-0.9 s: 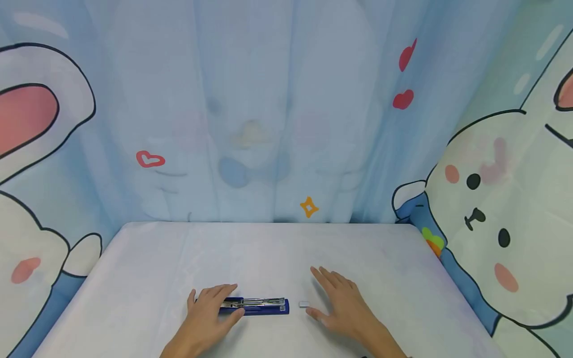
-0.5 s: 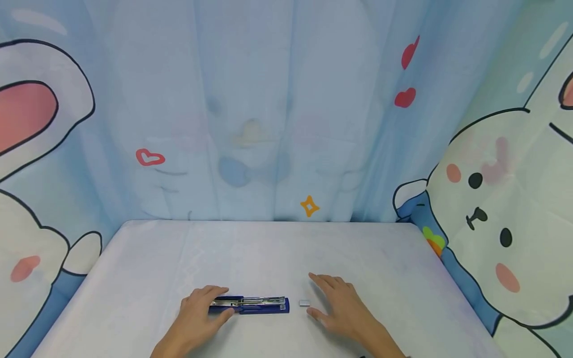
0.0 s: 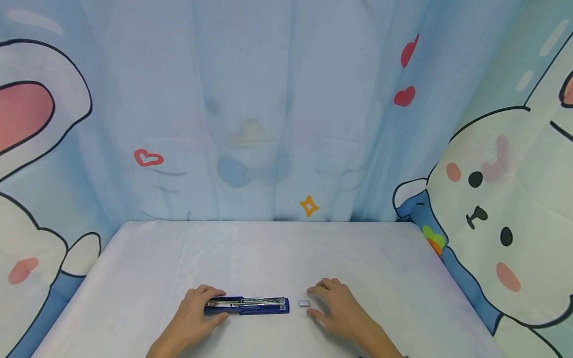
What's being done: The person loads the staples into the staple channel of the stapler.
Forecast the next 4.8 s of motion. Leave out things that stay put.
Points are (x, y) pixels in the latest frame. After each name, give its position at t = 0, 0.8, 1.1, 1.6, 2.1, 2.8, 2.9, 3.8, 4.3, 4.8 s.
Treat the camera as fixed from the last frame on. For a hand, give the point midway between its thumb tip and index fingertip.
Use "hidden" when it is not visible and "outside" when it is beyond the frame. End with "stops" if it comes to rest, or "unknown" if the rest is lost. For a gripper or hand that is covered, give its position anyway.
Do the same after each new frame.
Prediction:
silver strip of staples: (304, 303) (305, 303) (305, 303) (306, 302) (310, 296) (308, 297) (308, 296) (303, 296) (299, 297) (294, 298)

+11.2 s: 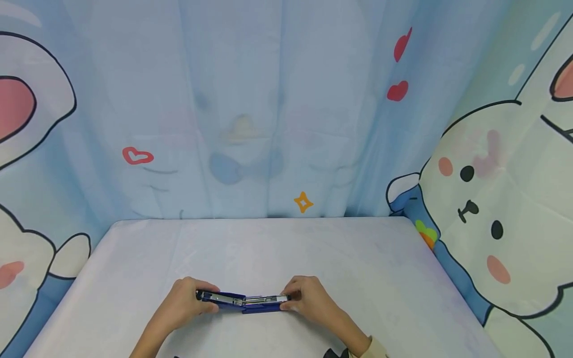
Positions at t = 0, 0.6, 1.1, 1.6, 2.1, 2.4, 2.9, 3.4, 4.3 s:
blue stapler: (244, 302) (245, 301) (246, 300) (251, 299) (258, 299) (259, 299) (262, 297) stops
left hand: (238, 297) (239, 295) (245, 291) (252, 289) (262, 286) (265, 286) (273, 286) (274, 286) (279, 285)

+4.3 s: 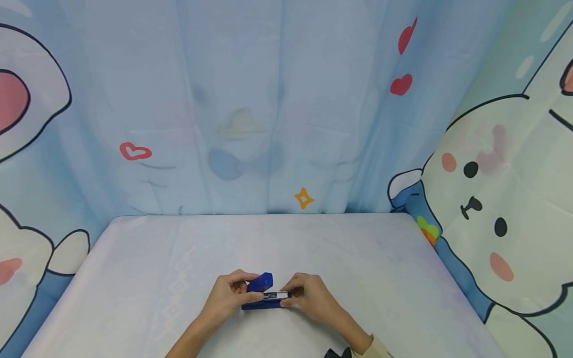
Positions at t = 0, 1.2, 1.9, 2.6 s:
left hand: (279, 282) (289, 286) stops

